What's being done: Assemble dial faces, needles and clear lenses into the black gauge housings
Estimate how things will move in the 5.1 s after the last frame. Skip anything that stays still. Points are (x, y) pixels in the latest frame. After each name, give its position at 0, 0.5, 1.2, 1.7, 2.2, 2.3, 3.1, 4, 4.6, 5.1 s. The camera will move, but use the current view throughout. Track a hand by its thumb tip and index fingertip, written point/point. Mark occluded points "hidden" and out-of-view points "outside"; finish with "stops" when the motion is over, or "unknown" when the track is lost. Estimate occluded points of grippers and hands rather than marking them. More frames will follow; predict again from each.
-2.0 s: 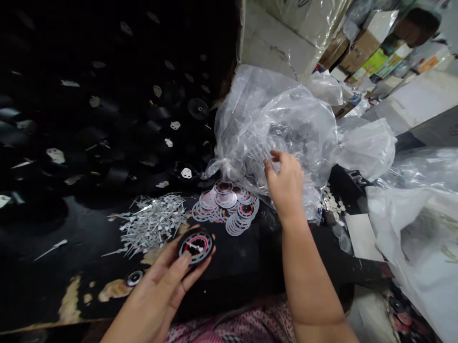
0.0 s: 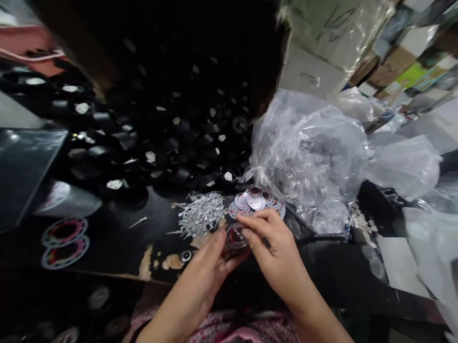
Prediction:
black gauge housing with dial and needle: (236, 237) (234, 252) outside hidden hidden hidden hidden hidden hidden hidden
black round gauge housing: hidden hidden hidden (134, 201) (198, 242) (204, 249) (201, 241) (227, 250) (221, 256) (170, 264)
clear round lens: (237, 233) (235, 251) outside hidden hidden hidden hidden hidden hidden hidden
red and grey dial face: hidden hidden hidden hidden hidden hidden hidden (229, 251) (220, 262) (170, 264)
left hand: (227, 229)/(235, 222) (240, 257)/(240, 233) (86, 309)/(89, 274) (142, 202)/(140, 192) (179, 257)/(180, 253) (197, 266)/(193, 248) (185, 233)/(205, 224) (219, 252)/(224, 233) (225, 262)/(226, 244) (172, 259)/(174, 251)
right hand: (247, 231)/(233, 217) (246, 222)/(242, 247) (225, 231)/(223, 246) (222, 237)/(220, 252) (207, 243)/(211, 242) (209, 248)/(215, 245) (241, 222)/(234, 218) (234, 242)/(234, 243) (226, 254)/(232, 246) (208, 235)/(209, 234)

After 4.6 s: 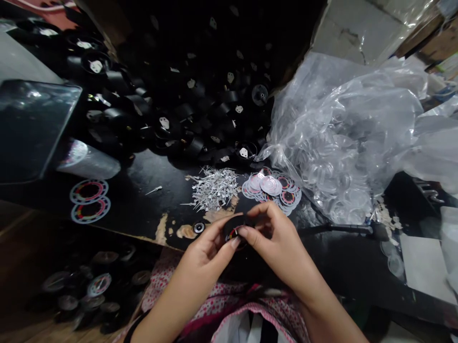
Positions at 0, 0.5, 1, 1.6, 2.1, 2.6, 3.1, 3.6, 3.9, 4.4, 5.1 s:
black round gauge housing: (237, 230) (188, 229) (195, 216) (232, 216) (231, 222) (245, 224) (257, 225) (257, 224) (250, 221) (251, 224) (237, 215)
thin black metal tool: (349, 229) (349, 229) (349, 229) (349, 229) (349, 229) (293, 235) (282, 228) (303, 227) (315, 227) (334, 226) (339, 230)
red and grey dial face: (236, 234) (188, 229) (195, 216) (232, 217) (241, 220) (249, 222) (257, 225) (257, 224) (250, 219) (251, 224) (237, 216)
white gauge needle: hidden hidden hidden (234, 219) (237, 230) (248, 226) (256, 224) (257, 224) (255, 224) (251, 224) (250, 223)
left hand: (241, 236)/(242, 219) (190, 225)/(191, 218) (195, 214)/(201, 205) (234, 218)/(234, 203) (237, 227)/(237, 211) unknown
right hand: (242, 228)/(248, 222) (224, 208)/(225, 207) (224, 212)/(228, 218) (241, 219)/(240, 227) (244, 229)/(246, 245) (308, 228)/(312, 243) (311, 221)/(308, 229) unknown

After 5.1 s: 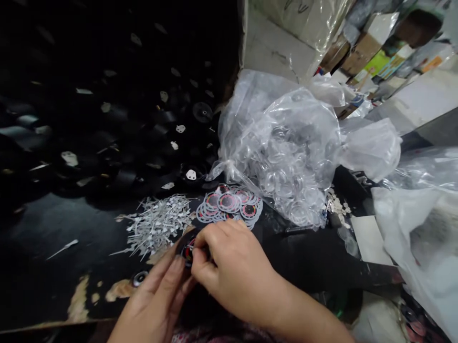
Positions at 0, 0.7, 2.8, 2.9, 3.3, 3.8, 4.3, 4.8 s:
black round gauge housing: (190, 249) (199, 254) hidden hidden hidden hidden hidden hidden
black round gauge housing: hidden hidden hidden hidden (95, 182) (157, 261) (176, 275) (172, 249)
red and grey dial face: (190, 251) (200, 256) hidden hidden hidden hidden hidden hidden
red and grey dial face: hidden hidden hidden hidden hidden hidden (226, 204) (215, 233)
right hand: (197, 246)/(198, 252) (247, 168)/(250, 160) (175, 242)/(172, 251) (168, 253)/(164, 262) (191, 235)/(185, 247) (165, 270)/(175, 258) (226, 209)/(227, 192) (215, 226)/(205, 223)

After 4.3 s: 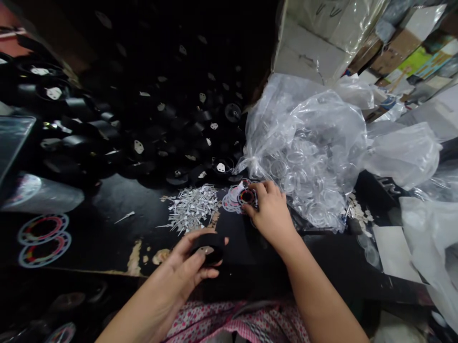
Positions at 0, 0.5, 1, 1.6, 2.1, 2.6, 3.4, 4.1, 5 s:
black round gauge housing: (208, 250) (206, 228) (220, 233) (227, 235) (226, 236) (215, 250) (175, 229) (173, 233) (209, 237)
red and grey dial face: (248, 197) (241, 219) (223, 235) (228, 235) (228, 237) (214, 253) (175, 230) (173, 234) (212, 238)
left hand: (208, 244)/(211, 232) (195, 216)/(212, 212) (215, 229)/(221, 218) (220, 232)/(226, 224) (223, 233)/(230, 221) (219, 248)/(221, 234) (169, 229)/(173, 220) (173, 229)/(180, 222) (213, 241)/(212, 227)
right hand: (248, 202)/(249, 186) (241, 213)/(233, 209) (228, 225)/(228, 224) (229, 226)/(235, 224) (231, 227)/(235, 227) (222, 242)/(217, 235) (208, 222)/(211, 224) (201, 235)/(209, 230) (221, 238)/(221, 250)

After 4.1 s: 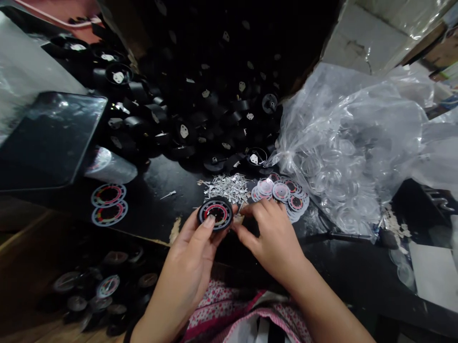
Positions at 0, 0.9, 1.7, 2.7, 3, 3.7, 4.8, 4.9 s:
black round gauge housing: (215, 213) (245, 223) (260, 230) (268, 226) (273, 229) (261, 223) (261, 213) (255, 213)
thin black metal tool: (353, 238) (353, 238) (356, 235) (341, 226) (335, 222) (352, 232) stops
red and grey dial face: (215, 214) (247, 225) (260, 230) (268, 224) (273, 229) (262, 225) (261, 213) (256, 213)
white gauge needle: hidden (247, 227) (261, 230) (270, 228) (272, 228) hidden (262, 214) hidden
clear round lens: hidden hidden hidden hidden hidden hidden (282, 193) (258, 208)
left hand: (216, 210)/(221, 205) (249, 227)/(247, 214) (255, 225)/(258, 219) (273, 232)/(273, 226) (265, 229)/(271, 226) (260, 219)/(258, 210) (249, 210)/(257, 209) (246, 208)/(257, 206)
right hand: (235, 220)/(241, 217) (256, 226)/(256, 238) (376, 229)/(363, 222) (274, 238)/(274, 252) (359, 225)/(352, 227) (267, 224)/(266, 228) (293, 192)/(286, 185) (267, 213)/(261, 201)

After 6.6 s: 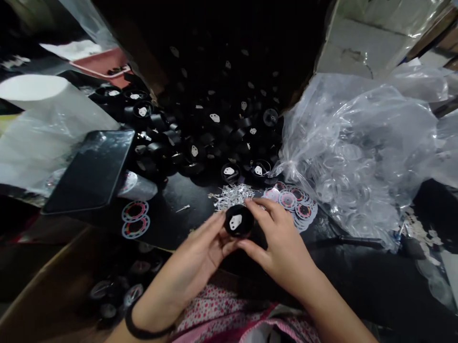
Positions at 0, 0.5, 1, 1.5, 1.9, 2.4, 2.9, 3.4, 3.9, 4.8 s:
black round gauge housing: (238, 222) (246, 231) (248, 233) (261, 229) (263, 234) (265, 236) (264, 236) (254, 243) (249, 249) (217, 233)
red and grey dial face: hidden (288, 200) (286, 207) (264, 230) (266, 235) (267, 237) (268, 238) (254, 248) (249, 252) (217, 234)
left hand: (222, 208)/(230, 203) (234, 222)/(246, 219) (237, 218)/(252, 217) (258, 228)/(259, 219) (260, 231)/(263, 219) (260, 234)/(263, 223) (264, 237)/(266, 224) (257, 241)/(258, 230) (250, 249)/(256, 231) (217, 230)/(221, 224)
right hand: (242, 238)/(244, 205) (286, 202)/(290, 190) (292, 206)/(287, 208) (269, 222)/(265, 221) (269, 228)/(276, 229) (268, 228)/(277, 229) (267, 230)/(278, 231) (258, 239)/(265, 233) (253, 245)/(253, 236) (247, 216)/(251, 218)

